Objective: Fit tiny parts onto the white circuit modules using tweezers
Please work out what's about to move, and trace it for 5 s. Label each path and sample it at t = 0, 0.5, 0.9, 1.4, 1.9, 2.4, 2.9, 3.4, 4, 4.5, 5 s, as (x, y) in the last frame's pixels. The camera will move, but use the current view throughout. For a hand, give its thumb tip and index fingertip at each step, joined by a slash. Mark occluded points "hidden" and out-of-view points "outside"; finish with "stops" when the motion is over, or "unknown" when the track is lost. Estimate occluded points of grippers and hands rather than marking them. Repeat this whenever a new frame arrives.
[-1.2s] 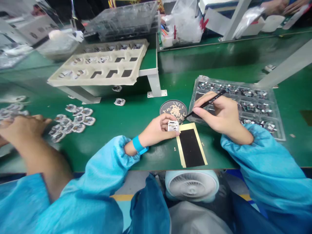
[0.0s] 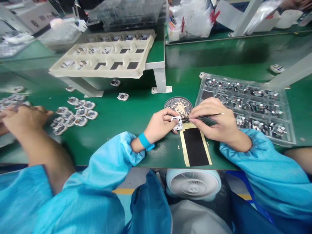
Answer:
black tweezers: (204, 116) (205, 109) (201, 111) (229, 89) (226, 90) (201, 113) (196, 113) stops
white plastic module housing: (177, 124) (177, 121) (176, 121) (174, 115) (177, 125) (176, 118) (180, 114) stops
left hand: (180, 121)/(178, 116) (182, 117)/(179, 115) (182, 117)/(179, 114) (180, 117)/(174, 106) (187, 122)/(180, 121) (176, 106)/(180, 112) (178, 114)/(182, 106) (184, 122)/(182, 105) stops
right hand: (192, 121)/(191, 119) (194, 115)/(195, 112) (193, 117)/(193, 113) (226, 86)/(219, 91) (222, 100)/(224, 98) (187, 122)/(187, 123) (183, 119)/(189, 126) (184, 119)/(189, 124) (184, 119)/(188, 124) stops

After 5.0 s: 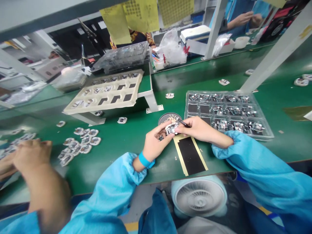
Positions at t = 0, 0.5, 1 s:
left hand: (175, 134)/(171, 121) (173, 135)/(170, 122) (168, 127)/(172, 124)
right hand: (174, 130)/(180, 135) (173, 130)/(177, 126) (175, 128)/(175, 130)

